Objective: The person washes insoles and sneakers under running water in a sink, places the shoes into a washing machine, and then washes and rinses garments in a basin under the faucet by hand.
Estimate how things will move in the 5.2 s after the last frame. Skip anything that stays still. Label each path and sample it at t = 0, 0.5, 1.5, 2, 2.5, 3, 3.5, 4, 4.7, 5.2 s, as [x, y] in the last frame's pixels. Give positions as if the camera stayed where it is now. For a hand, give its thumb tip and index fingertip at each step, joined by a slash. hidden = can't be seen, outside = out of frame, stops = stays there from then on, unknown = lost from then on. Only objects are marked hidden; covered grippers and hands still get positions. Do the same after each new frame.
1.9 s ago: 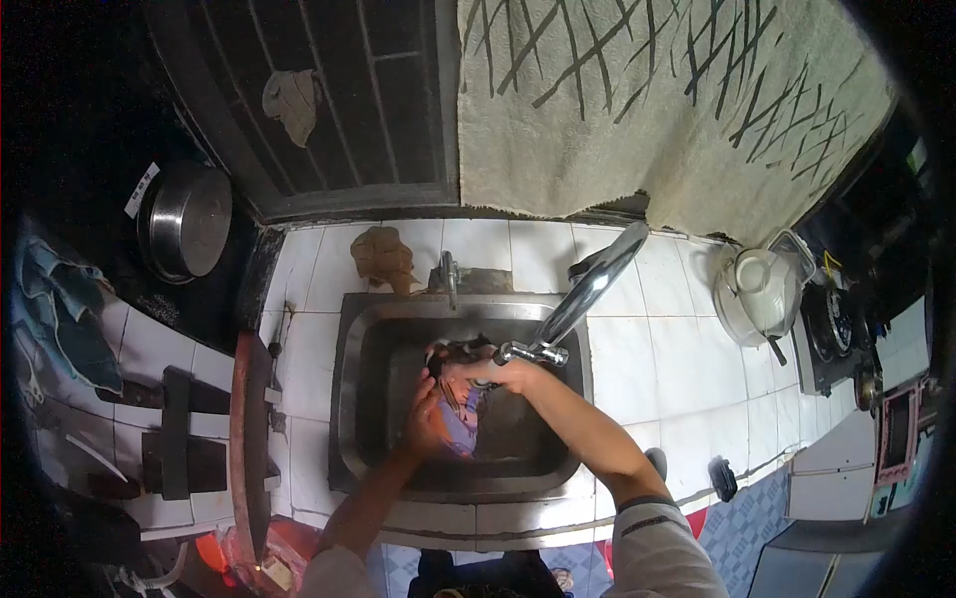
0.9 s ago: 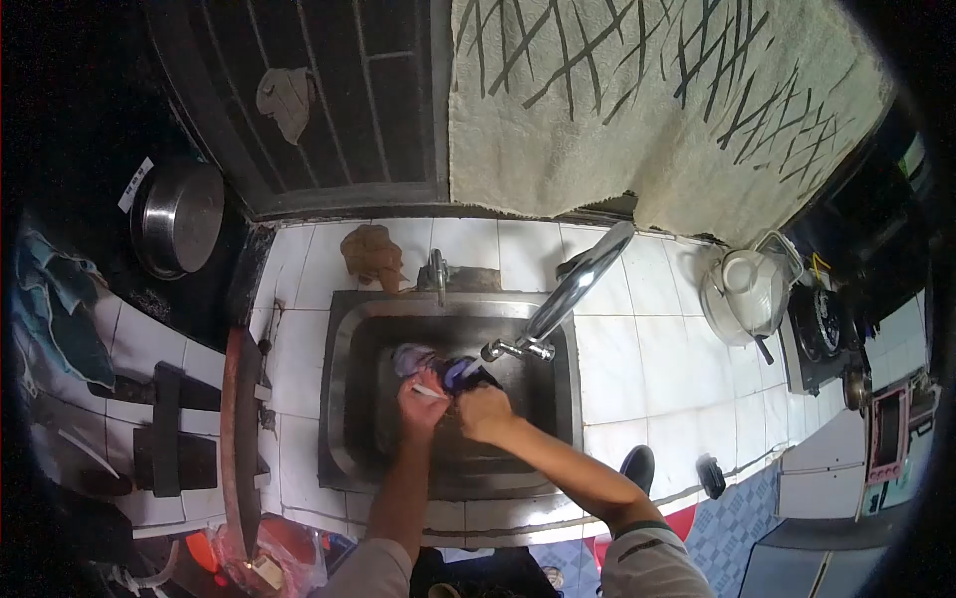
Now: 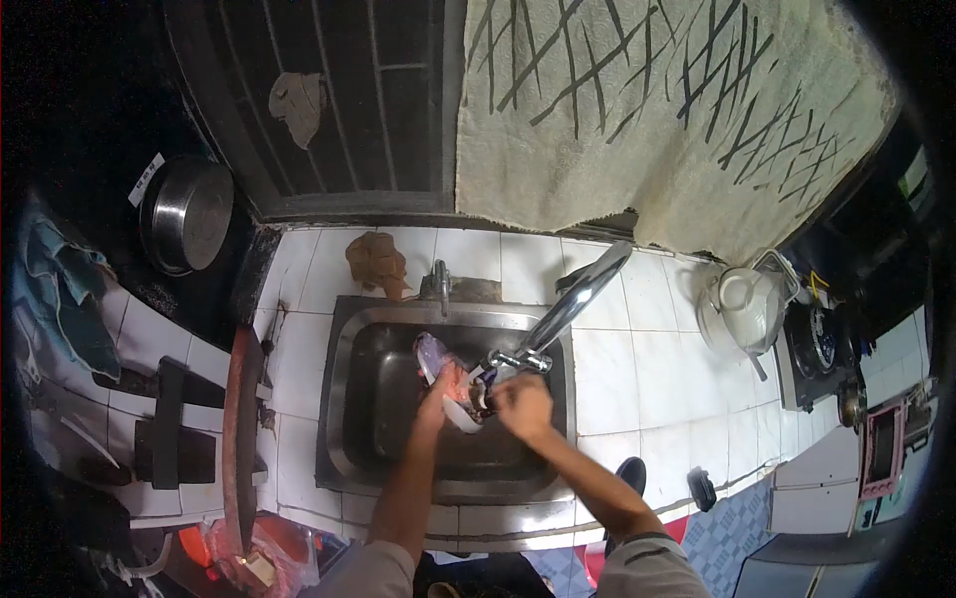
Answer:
purple and orange sneaker: [451, 381] [422, 376] [436, 362] [409, 358] [418, 347] [402, 467] outside outside hidden hidden
faucet lever handle: [574, 278] [596, 281] [590, 276] stops
black insole with blue underside: hidden hidden hidden hidden hidden hidden hidden hidden [431, 546] [452, 534]
left hand: [443, 368]/[450, 359] [440, 395]/[406, 352] [463, 386]/[400, 363] [445, 384]/[372, 364] [455, 383]/[383, 359] [423, 482]/[362, 434] outside unknown
right hand: [502, 389]/[505, 389] [604, 284]/[598, 259] [428, 354]/[394, 361] [452, 363]/[426, 373] [431, 371]/[409, 375] [442, 475]/[430, 473] outside outside [458, 570]/[465, 567] [478, 556]/[473, 547]

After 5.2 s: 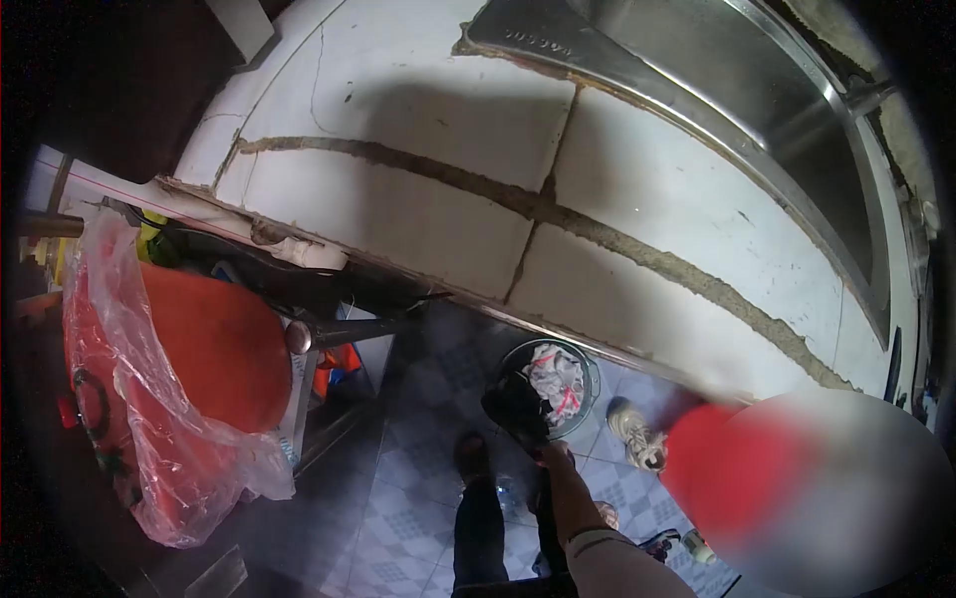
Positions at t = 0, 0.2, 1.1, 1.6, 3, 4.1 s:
black insole with blue underside: [893, 363] [893, 363] [893, 363] [893, 363] [763, 147] hidden
black insole with blue underside: [518, 416] [518, 420] hidden [881, 208] [789, 106] hidden

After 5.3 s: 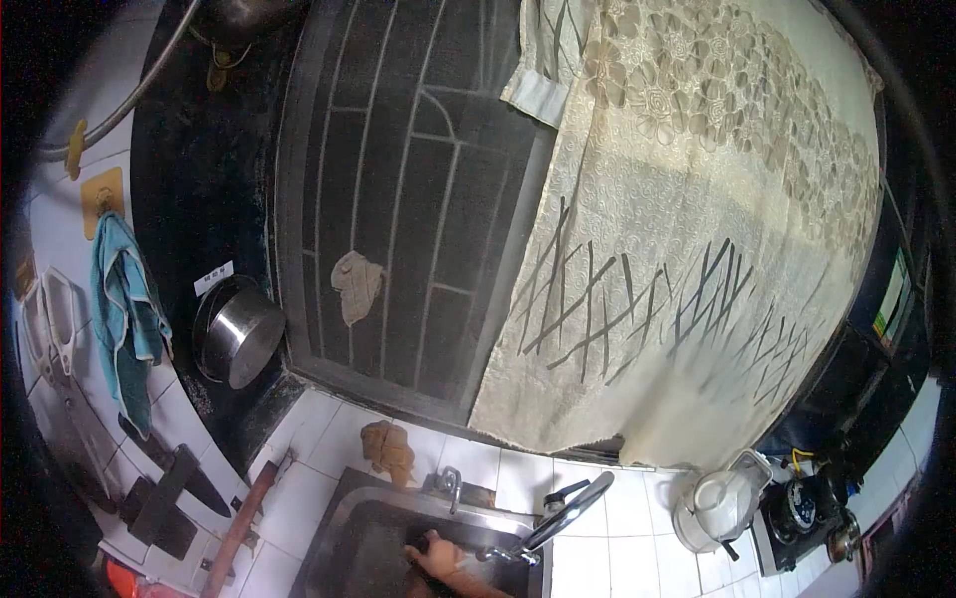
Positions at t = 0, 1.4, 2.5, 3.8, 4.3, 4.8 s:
right hand: [409, 550]/[429, 532] [427, 557]/[435, 546] [439, 553]/[452, 531] [432, 552]/[444, 550] [456, 570]/[459, 563] [588, 504]/[597, 480]

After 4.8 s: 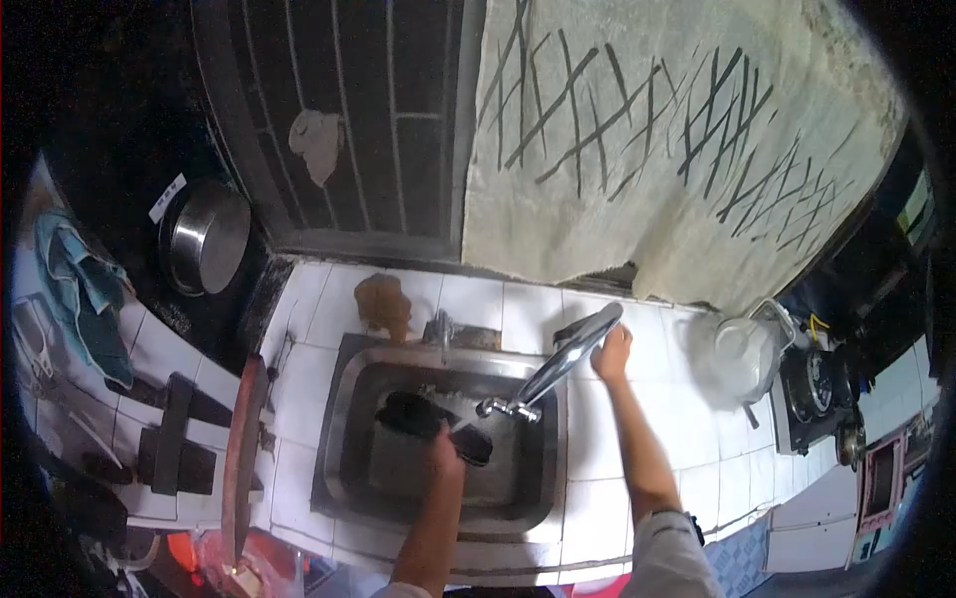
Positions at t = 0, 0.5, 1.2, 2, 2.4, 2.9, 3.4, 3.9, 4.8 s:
black insole with blue underside: [433, 425] [430, 425] [436, 459] [437, 435] [425, 426] [417, 376] [422, 374] [420, 368] [456, 360]
black insole with blue underside: [426, 431] [411, 429] [433, 464] [432, 440] [415, 430] [401, 378] [405, 378] [402, 371] [438, 365]
left hand: [442, 423]/[447, 424] [439, 440]/[428, 440] [453, 462]/[441, 439] [431, 401]/[432, 380] [431, 407]/[418, 397] [433, 379]/[426, 376] [435, 383]/[423, 370] [434, 373]/[426, 368] [464, 376]/[458, 357]
right hand: [600, 344]/[608, 315] [525, 423]/[535, 402] [407, 447]/[408, 407] [399, 407]/[410, 389] [424, 454]/[439, 375] [404, 451]/[401, 415] [397, 431]/[398, 406] [413, 446]/[409, 416] [410, 423]/[415, 394]

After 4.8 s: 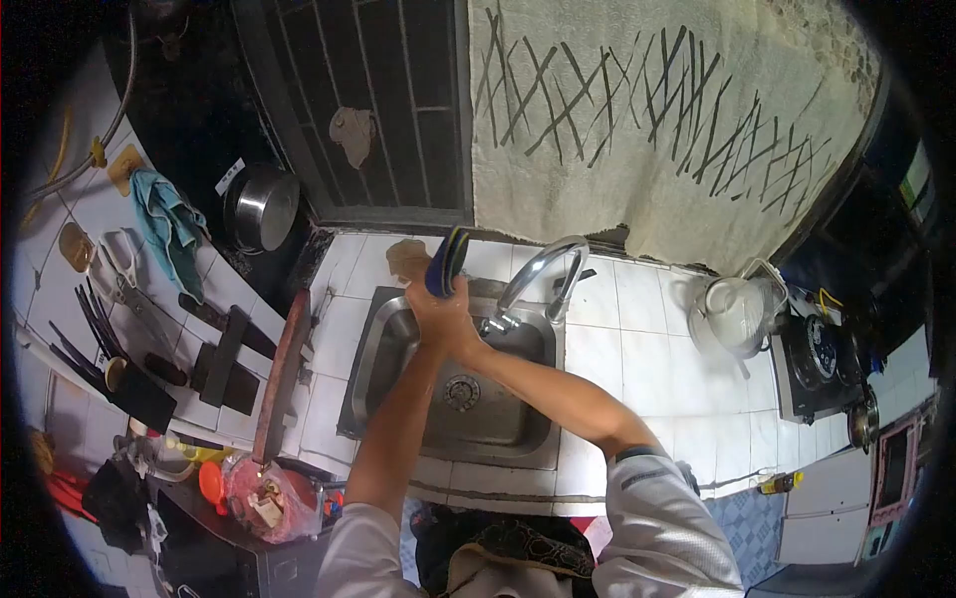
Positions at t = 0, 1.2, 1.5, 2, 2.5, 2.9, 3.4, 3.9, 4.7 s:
black washing machine lid: [202, 565] [202, 565] [191, 581] [169, 591] [183, 589] [209, 578] hidden hidden hidden
black insole with blue underside: [453, 272] [448, 449] [359, 553] hidden hidden hidden hidden hidden hidden
black insole with blue underside: [439, 275] [434, 467] [357, 562] hidden hidden hidden hidden hidden hidden
off-white laced sneaker: hidden [533, 530] [533, 530] [533, 530] [533, 530] [533, 530] [533, 530] [534, 528] outside
off-white laced sneaker: hidden hidden hidden hidden hidden [498, 595] [522, 590] [524, 591] outside
left hand: [453, 275]/[450, 261] [304, 557]/[292, 539] [257, 585]/[250, 567] [182, 583]/[181, 570] [225, 581]/[226, 567] [355, 587]/[361, 577] [492, 569]/[494, 566] [540, 545]/[542, 541] outside/[477, 597]
right hand: [420, 326]/[425, 307] [487, 494]/[495, 471] [402, 583]/[402, 557] [260, 594]/[238, 574] [303, 586]/[298, 575] [517, 589]/[521, 590] outside outside outside

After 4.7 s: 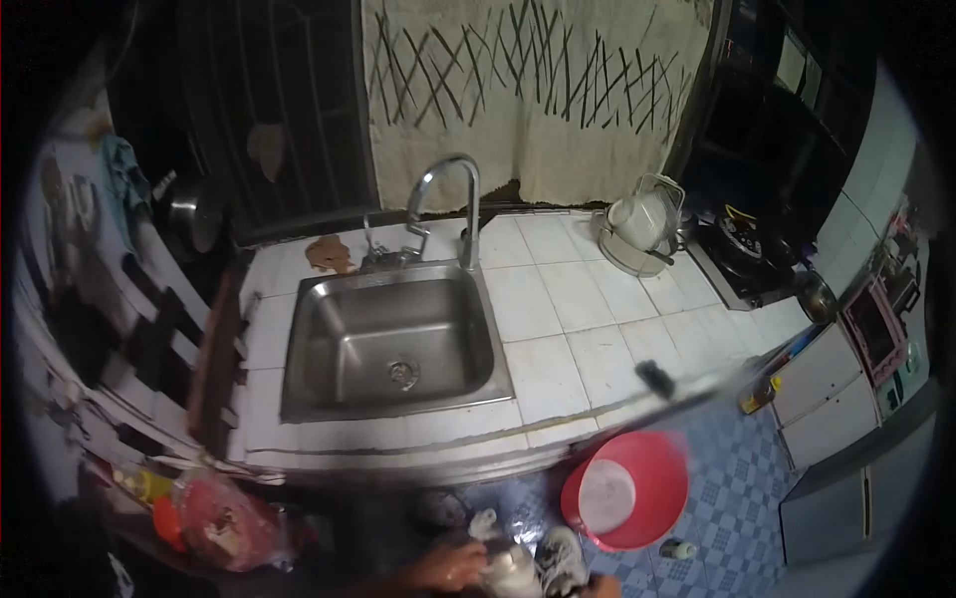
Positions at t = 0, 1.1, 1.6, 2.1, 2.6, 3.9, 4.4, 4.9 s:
off-white laced sneaker: [509, 571] [399, 334] [394, 351] [399, 347] [389, 353] [394, 332] [360, 352] [358, 343]
off-white laced sneaker: [560, 562] [510, 310] stops
left hand: [478, 575]/[484, 567] [399, 343]/[400, 336] [410, 352]/[408, 344] [396, 335]/[394, 326] [379, 358]/[369, 349] [377, 339]/[388, 335] [363, 342]/[353, 354] [359, 332]/[337, 340]
right hand: [578, 585]/[589, 581] [501, 225]/[499, 218] [479, 213]/[479, 213] [426, 301]/[421, 302] [385, 324]/[387, 334] [374, 327]/[386, 330] [403, 342]/[409, 340] [389, 332]/[391, 345]

